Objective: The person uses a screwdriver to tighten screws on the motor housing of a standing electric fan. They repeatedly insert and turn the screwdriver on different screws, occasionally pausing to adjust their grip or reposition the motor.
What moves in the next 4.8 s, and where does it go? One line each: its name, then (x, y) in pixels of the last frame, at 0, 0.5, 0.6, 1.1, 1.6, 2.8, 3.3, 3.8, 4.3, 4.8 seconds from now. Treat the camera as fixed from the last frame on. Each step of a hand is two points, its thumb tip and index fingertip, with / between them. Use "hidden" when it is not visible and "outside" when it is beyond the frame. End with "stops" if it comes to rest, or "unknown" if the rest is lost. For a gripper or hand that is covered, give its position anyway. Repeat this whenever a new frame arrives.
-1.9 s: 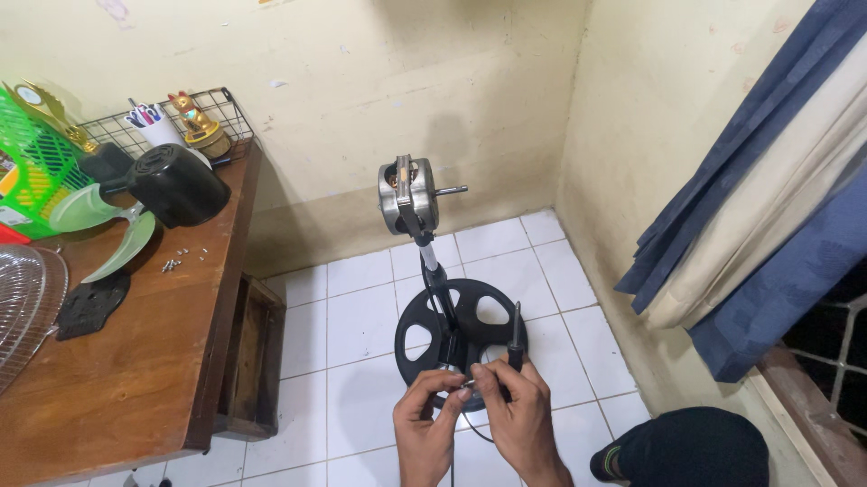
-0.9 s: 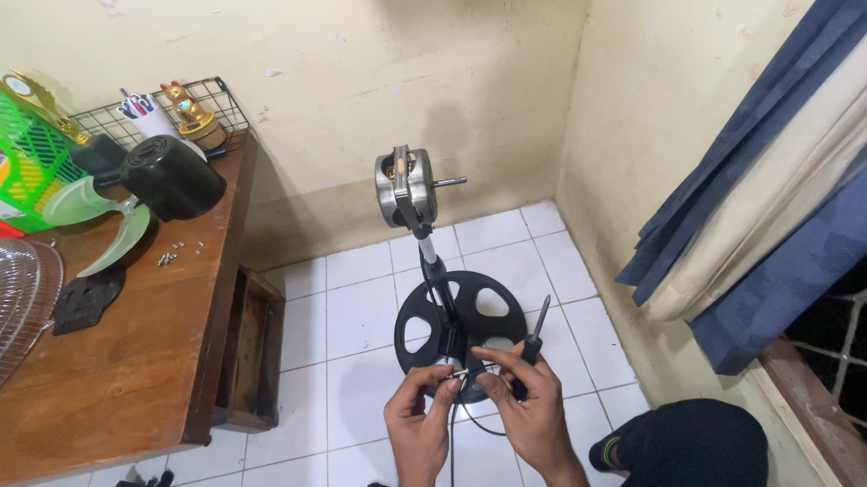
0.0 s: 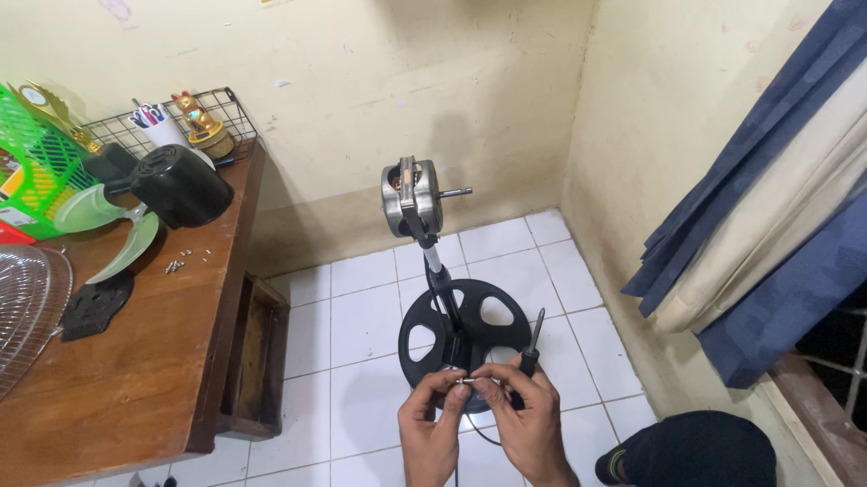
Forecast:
black-handled screwdriver: (530, 356) (530, 354) (526, 353) (460, 345) (367, 314) (217, 261) (200, 256) (181, 253) (195, 261) (197, 260)
small silver screw: (466, 381) (466, 381) (464, 379) (419, 371) (320, 371) (190, 313) (168, 290) (168, 273) (180, 266) (185, 271)
left hand: (465, 386)/(464, 376) (466, 383)/(464, 376) (465, 385)/(463, 377) (417, 378)/(421, 363) (322, 379)/(275, 338) (179, 321)/(186, 317) (175, 300)/(180, 297) (167, 276)/(164, 276) (174, 265)/(172, 266) (175, 268)/(174, 270)
right hand: (475, 383)/(479, 374) (475, 382)/(479, 376) (475, 380)/(479, 375) (424, 374)/(428, 378) (332, 373)/(333, 359) (197, 311)/(199, 304) (172, 291)/(174, 284) (186, 273)/(179, 256) (194, 270)/(200, 255) (195, 269)/(203, 255)

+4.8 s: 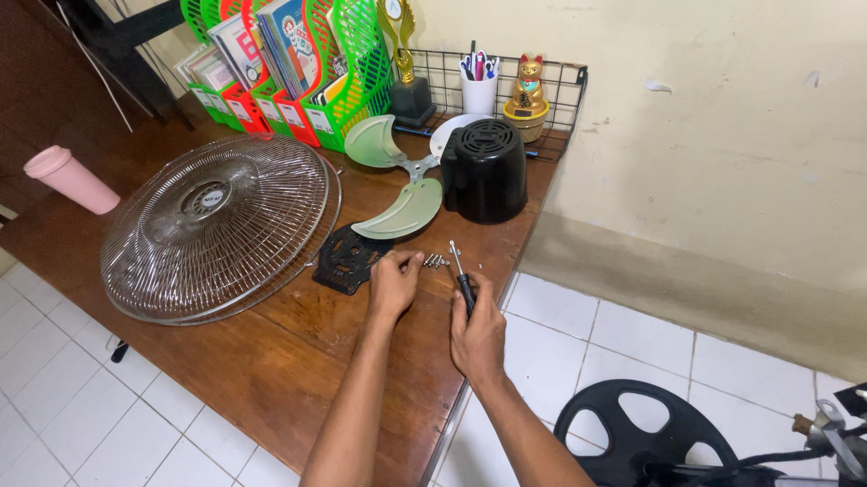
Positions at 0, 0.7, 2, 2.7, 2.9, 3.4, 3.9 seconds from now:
black-handled screwdriver: (463, 280) (504, 344) outside outside outside outside outside
metal fan motor with shaft: (851, 440) (851, 440) (806, 424) (836, 427) (859, 426) (828, 435) (811, 433)
left hand: (420, 255)/(416, 252) (446, 358)/(436, 334) outside outside outside outside outside
right hand: (458, 292)/(471, 275) (504, 359)/(509, 338) outside outside outside outside outside

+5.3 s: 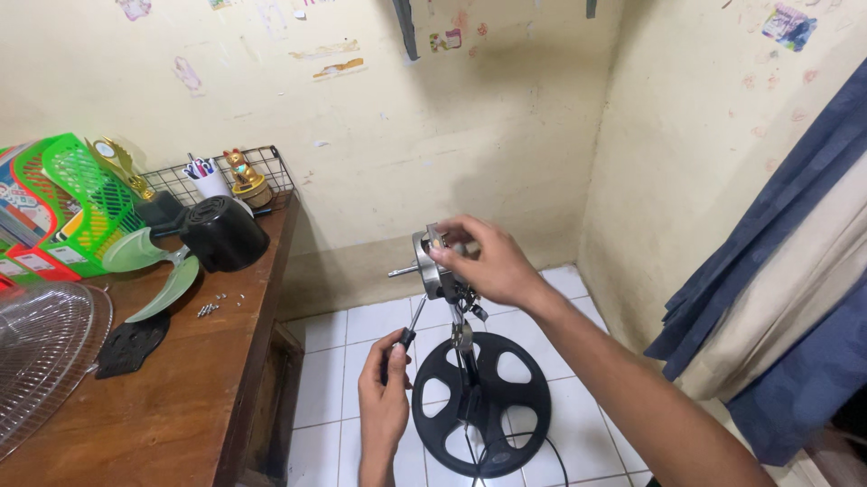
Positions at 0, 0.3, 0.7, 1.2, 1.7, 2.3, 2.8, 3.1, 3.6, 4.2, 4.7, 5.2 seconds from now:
black-handled screwdriver: (406, 337) (405, 342) (413, 334) (417, 323) (417, 320) (416, 317) (419, 319) (418, 317) (412, 316) stops
left hand: (401, 348)/(407, 336) (402, 345)/(402, 339) (413, 339)/(411, 331) (413, 329)/(412, 320) (414, 326)/(413, 316) (420, 321)/(412, 318) (414, 312)/(415, 338) (417, 319)/(403, 319) (403, 305)/(400, 330) (394, 311)/(393, 328) (398, 324)/(390, 322) (406, 322)/(390, 314)
right hand: (438, 256)/(439, 232) (403, 257)/(409, 225) (420, 247)/(418, 238) stops

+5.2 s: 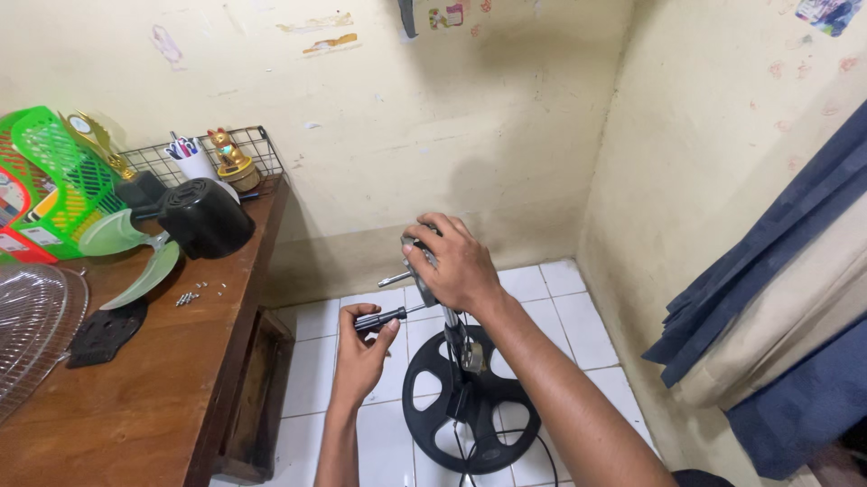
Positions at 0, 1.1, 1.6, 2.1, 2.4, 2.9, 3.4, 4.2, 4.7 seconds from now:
left hand: (392, 322)/(375, 313) (380, 324)/(373, 330) (380, 322)/(372, 313) (375, 312)/(374, 329) (389, 327)/(375, 321) (376, 314)/(378, 332) (379, 322)/(374, 324) (380, 313)/(376, 318) (383, 323)/(372, 315)

